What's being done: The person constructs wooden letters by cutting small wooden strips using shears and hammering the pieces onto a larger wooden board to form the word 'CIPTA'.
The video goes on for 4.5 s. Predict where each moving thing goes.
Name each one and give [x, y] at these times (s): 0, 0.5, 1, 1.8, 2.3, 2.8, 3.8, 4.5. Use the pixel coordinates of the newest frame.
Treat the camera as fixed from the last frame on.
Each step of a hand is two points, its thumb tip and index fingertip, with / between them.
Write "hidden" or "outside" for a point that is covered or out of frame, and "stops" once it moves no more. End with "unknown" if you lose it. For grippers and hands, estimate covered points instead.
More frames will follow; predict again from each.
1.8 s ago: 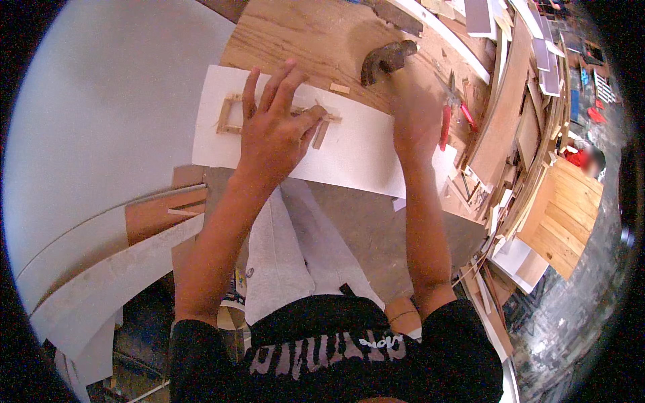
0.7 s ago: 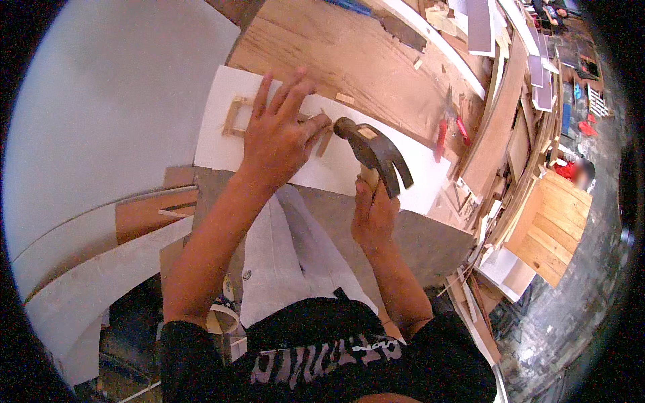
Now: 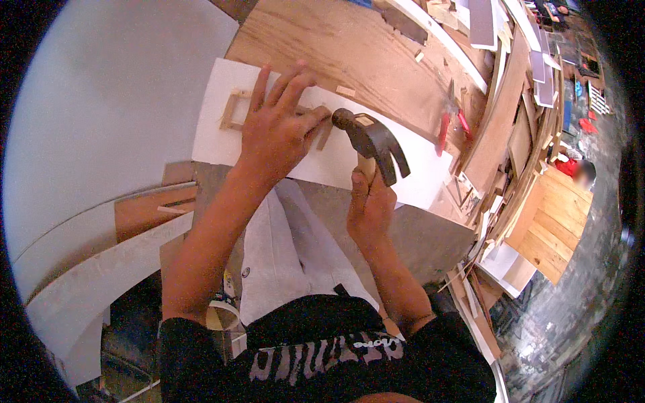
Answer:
claw hammer with wooden handle: [368, 166] [368, 167] [376, 167] [416, 103] [428, 113] stops
white-faced board with wooden letters: [331, 140] [331, 140] [331, 140] [330, 137] [332, 142] [331, 138] [333, 132] [352, 145]
left hand: [322, 121]/[324, 115] [322, 123]/[324, 114] [317, 121]/[317, 118] [251, 143]/[247, 137] [231, 137]/[239, 129] [244, 136]/[240, 124] [234, 127]/[233, 131] [308, 145]/[302, 133]
right hand: [355, 172]/[362, 169] [359, 175]/[366, 170] [362, 172]/[366, 166] [397, 120]/[406, 96] [331, 155]/[357, 109] [318, 181]/[345, 110] [310, 170]/[339, 104] [363, 184]/[377, 167]

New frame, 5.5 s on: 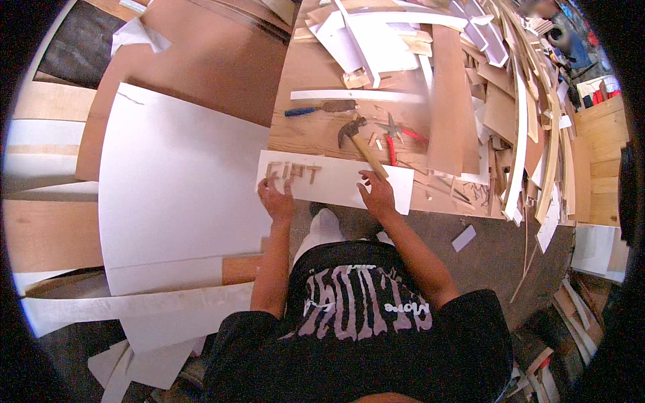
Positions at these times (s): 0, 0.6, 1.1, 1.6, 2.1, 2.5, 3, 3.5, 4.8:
claw hammer with wooden handle: [363, 147] [363, 147] [363, 147] [363, 147] [363, 147] [372, 144] [357, 178] [337, 200] [327, 200]
white-faced board with wooden letters: [336, 182] [333, 183] [325, 168] [330, 189] [329, 181] [332, 178] stops
left hand: [291, 182]/[274, 171] [271, 178]/[266, 178] [257, 166]/[255, 159] [254, 184]/[259, 182] [266, 182]/[257, 172] [301, 192]/[300, 180] [305, 195]/[305, 207] [309, 191]/[300, 197] [314, 187]/[309, 190]
right hand: [358, 188]/[362, 171] [339, 180]/[351, 158] [345, 176]/[343, 166] [337, 218]/[327, 202] [335, 206]/[330, 192] [375, 150]/[378, 140] [357, 183]/[364, 188] [341, 207]/[343, 195] [340, 204]/[332, 192]

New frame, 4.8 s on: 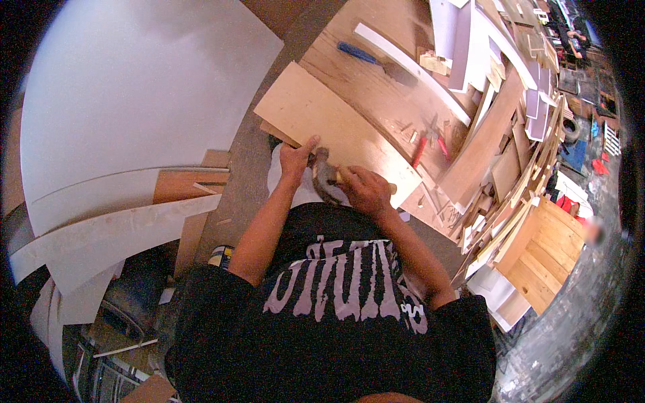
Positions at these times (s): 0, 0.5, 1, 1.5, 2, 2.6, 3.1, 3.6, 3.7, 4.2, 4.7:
claw hammer with wooden handle: [345, 177] [350, 170] [360, 164] [356, 171] [365, 158] [402, 105] [410, 107] stops
white-faced board with wooden letters: [340, 133] [340, 131] [341, 131] [341, 131] [340, 130] [337, 131] [344, 141] [347, 146] stops
left hand: [317, 139]/[304, 136] [319, 137]/[308, 135] [320, 137]/[310, 136] [320, 136]/[311, 136] [317, 136]/[309, 136] [303, 152]/[299, 154] [299, 144]/[303, 144] [297, 138]/[308, 134] [293, 155]/[299, 157] [333, 150]/[336, 133] [322, 160]/[331, 138]
right hand: [346, 179]/[345, 163] [347, 174]/[349, 157] [356, 170]/[362, 151] [353, 176]/[356, 157] [361, 163]/[367, 149] [399, 107]/[404, 94] [372, 140]/[376, 137] [349, 176]/[352, 177] [340, 175]/[343, 175] [367, 152]/[374, 147] [402, 116]/[413, 112]

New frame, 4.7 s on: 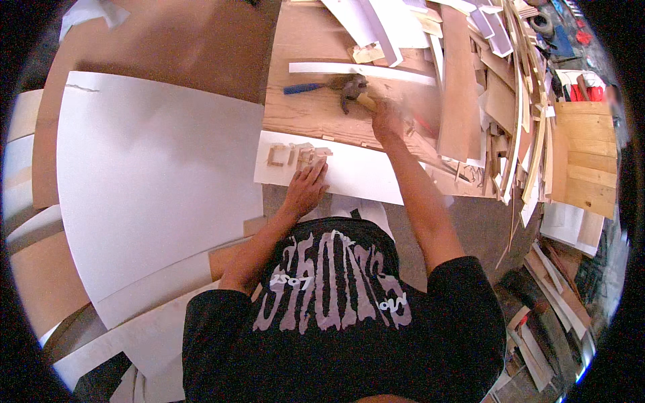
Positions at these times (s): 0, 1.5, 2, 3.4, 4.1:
claw hammer with wooden handle: [371, 104] [350, 168] [370, 120] [375, 118] [375, 118]
left hand: [325, 187]/[323, 165] [320, 194]/[321, 169] [317, 159]/[322, 149] [390, 175]/[396, 166] [446, 186]/[448, 180]
right hand: [372, 112]/[380, 103] [346, 172]/[354, 173] [371, 129]/[377, 118] [430, 188]/[434, 183] [452, 184]/[455, 176]

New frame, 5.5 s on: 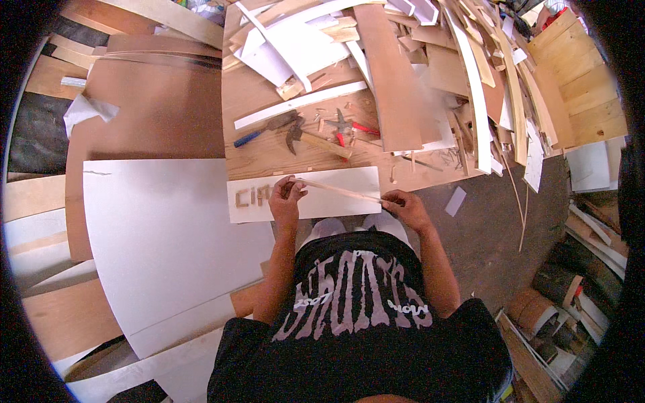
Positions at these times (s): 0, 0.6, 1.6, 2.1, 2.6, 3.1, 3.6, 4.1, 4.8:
long thin wooden strip: [341, 190] [349, 168] [358, 139] stops
short wooden strip piece: hidden hidden hidden hidden [300, 206] [297, 193] [296, 194] [294, 194] [289, 193]
left hand: [297, 183]/[293, 176] [312, 168]/[308, 161] [308, 136]/[306, 133] [304, 192]/[304, 189] [303, 212]/[303, 207] [302, 206]/[301, 198] [301, 205]/[300, 196] [297, 201]/[295, 194] [292, 202]/[289, 197]
right hand: [384, 204]/[385, 199] [377, 186]/[381, 182] [381, 164]/[382, 152] [361, 174]/[366, 165] [303, 200]/[306, 196] [304, 186]/[306, 181] [301, 186]/[305, 185] [300, 186]/[305, 183] [311, 190]/[312, 181]

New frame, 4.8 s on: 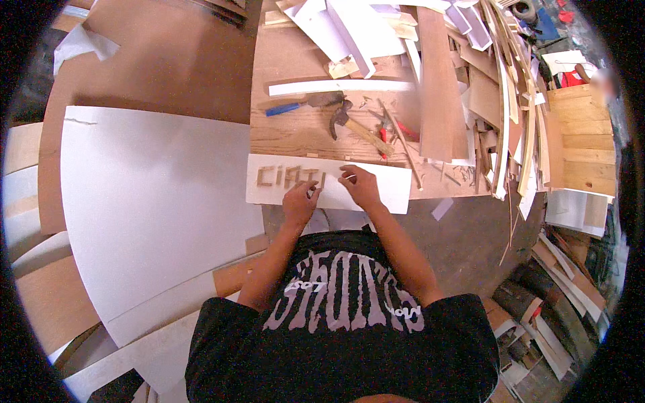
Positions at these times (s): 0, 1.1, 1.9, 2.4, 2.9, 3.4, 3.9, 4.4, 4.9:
claw hammer with wooden handle: [358, 129] [352, 141] [346, 137] stops
tiny wooden strip piece: hidden hidden [341, 111] [336, 167] [345, 201] [370, 176] hidden hidden hidden
left hand: [320, 188]/[316, 182] [326, 162]/[322, 154] [329, 169]/[327, 162] [316, 177]/[317, 169] [313, 205]/[314, 198] [328, 191]/[327, 184] [354, 173]/[352, 168] [383, 167]/[381, 163] [375, 178]/[373, 173]
right hand: [341, 179]/[343, 169] [362, 150]/[353, 135] [336, 115]/[342, 106] [342, 168]/[341, 161] [347, 207]/[351, 201] [372, 180]/[374, 177] [374, 154]/[375, 145] [403, 142]/[406, 133] [392, 145]/[395, 132]

